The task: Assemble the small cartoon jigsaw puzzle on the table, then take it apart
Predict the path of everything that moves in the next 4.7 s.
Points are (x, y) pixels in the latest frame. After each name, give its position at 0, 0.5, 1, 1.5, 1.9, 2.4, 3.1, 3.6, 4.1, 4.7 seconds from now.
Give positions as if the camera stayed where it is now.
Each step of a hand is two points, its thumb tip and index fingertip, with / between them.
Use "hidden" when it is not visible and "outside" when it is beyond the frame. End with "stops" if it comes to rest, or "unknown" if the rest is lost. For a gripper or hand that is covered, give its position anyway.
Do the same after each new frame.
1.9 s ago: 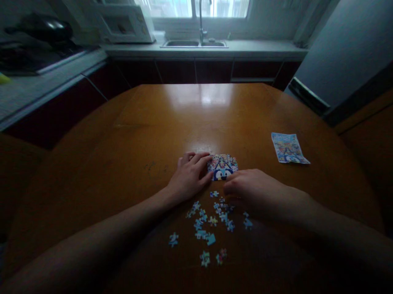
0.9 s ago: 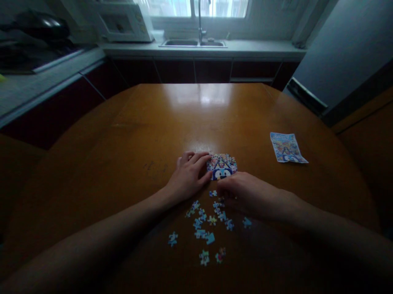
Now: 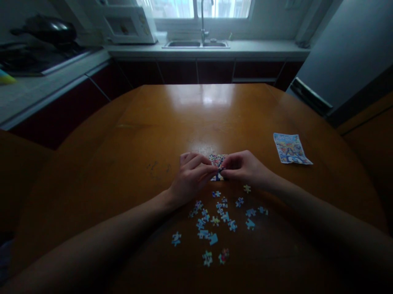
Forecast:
dark multicolored puzzle piece: (220, 169) (230, 152) (234, 153) (234, 154) (234, 154) (235, 152) (235, 153) stops
left hand: (216, 171)/(216, 172) (216, 175)/(222, 173) (218, 183)/(228, 174) (218, 182)/(229, 174) (218, 182)/(229, 174) (218, 182)/(228, 174) (218, 183)/(228, 174) (219, 182)/(228, 174) (215, 176)/(223, 172) (210, 170)/(216, 161)
right hand: (220, 175)/(222, 173) (230, 153)/(230, 153) (234, 153)/(233, 153) (234, 155)/(232, 155) (233, 154)/(232, 154) (236, 151)/(234, 152) (237, 147)/(237, 152) (236, 151)/(237, 158) stops

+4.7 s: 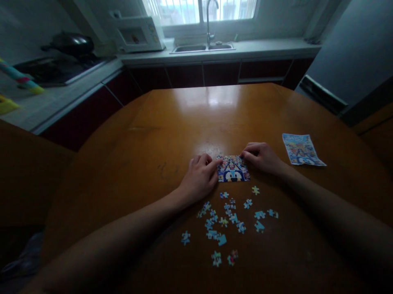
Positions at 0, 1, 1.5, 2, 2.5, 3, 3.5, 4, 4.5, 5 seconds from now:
green and blue patterned puzzle piece: (201, 213) (201, 213) (201, 213) (201, 213) (201, 214) (201, 220) (220, 169) (222, 167) (222, 165) (233, 146)
left hand: (217, 171)/(223, 162) (218, 171)/(222, 161) (217, 170)/(222, 162) (205, 163)/(215, 158) (205, 163)/(215, 159) (205, 163)/(214, 157) (217, 164)/(219, 165) (221, 172)/(224, 165) (221, 170)/(223, 164) (217, 171)/(227, 165)
right hand: (243, 154)/(242, 160) (245, 152)/(244, 159) (245, 152)/(244, 158) (208, 208)/(211, 211) (205, 211)/(205, 214) (207, 210)/(207, 219) (224, 176)/(223, 176) (224, 169)/(226, 162) (223, 167)/(226, 166) (234, 147)/(234, 147)

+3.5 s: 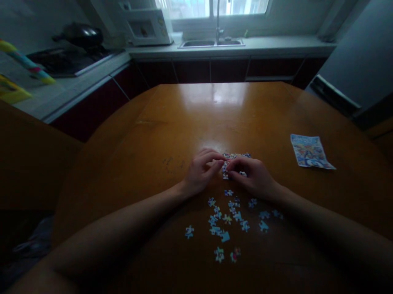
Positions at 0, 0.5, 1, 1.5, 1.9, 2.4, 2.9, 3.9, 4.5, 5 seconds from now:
green and blue patterned puzzle piece: (226, 167) (229, 164) (229, 162) (240, 144) (226, 147) (224, 153) stops
left hand: (223, 161)/(225, 162) (227, 169)/(231, 162) (227, 167)/(229, 161) (222, 168)/(233, 163) (224, 171)/(232, 162) (224, 170)/(231, 162) (221, 166)/(227, 158) (222, 165)/(225, 154) stops
right hand: (230, 174)/(229, 173) (231, 166)/(233, 160) (230, 165)/(232, 164) (242, 144)/(241, 145) (228, 147)/(227, 149) (225, 151)/(223, 153) (228, 145)/(225, 146) (233, 150)/(225, 155) (246, 139)/(238, 142) (232, 149)/(226, 154)

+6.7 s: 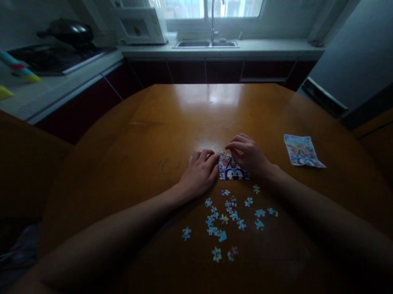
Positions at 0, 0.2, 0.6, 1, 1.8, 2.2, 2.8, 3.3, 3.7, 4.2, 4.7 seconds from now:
yellow-green puzzle piece: (256, 189) (256, 189) (256, 189) (256, 189) (256, 189) (256, 189) (253, 187) (225, 149) stops
right hand: (231, 150)/(225, 152) (243, 137)/(237, 136) (251, 134)/(245, 133) (251, 134)/(244, 134) (250, 134)/(244, 133) (259, 186)/(257, 186) (257, 189)/(258, 189) (227, 149)/(225, 150) (226, 151)/(224, 152) (227, 147)/(224, 147) (233, 150)/(226, 155)

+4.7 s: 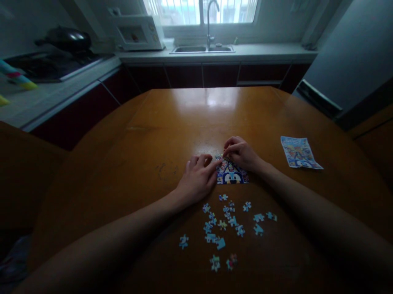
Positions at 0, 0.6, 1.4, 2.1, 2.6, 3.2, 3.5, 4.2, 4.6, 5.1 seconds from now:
right hand: (231, 153)/(224, 159) (230, 151)/(224, 156) (230, 152)/(225, 157) (230, 151)/(225, 156) (235, 147)/(229, 152) (235, 146)/(230, 151) (235, 147)/(229, 150) (235, 147)/(228, 149) (235, 147)/(228, 150) (243, 139)/(233, 136)

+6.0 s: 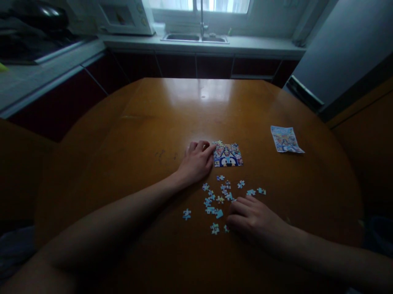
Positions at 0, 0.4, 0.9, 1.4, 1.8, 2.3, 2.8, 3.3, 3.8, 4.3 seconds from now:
red and green puzzle piece: (227, 228) (227, 227) (236, 136) (225, 139) stops
right hand: (230, 223)/(232, 226) (232, 225)/(237, 234) (237, 135)/(237, 137) (226, 140)/(224, 141) (225, 141)/(224, 143) (225, 142)/(225, 144) (230, 134)/(225, 136) (229, 141)/(223, 146) stops

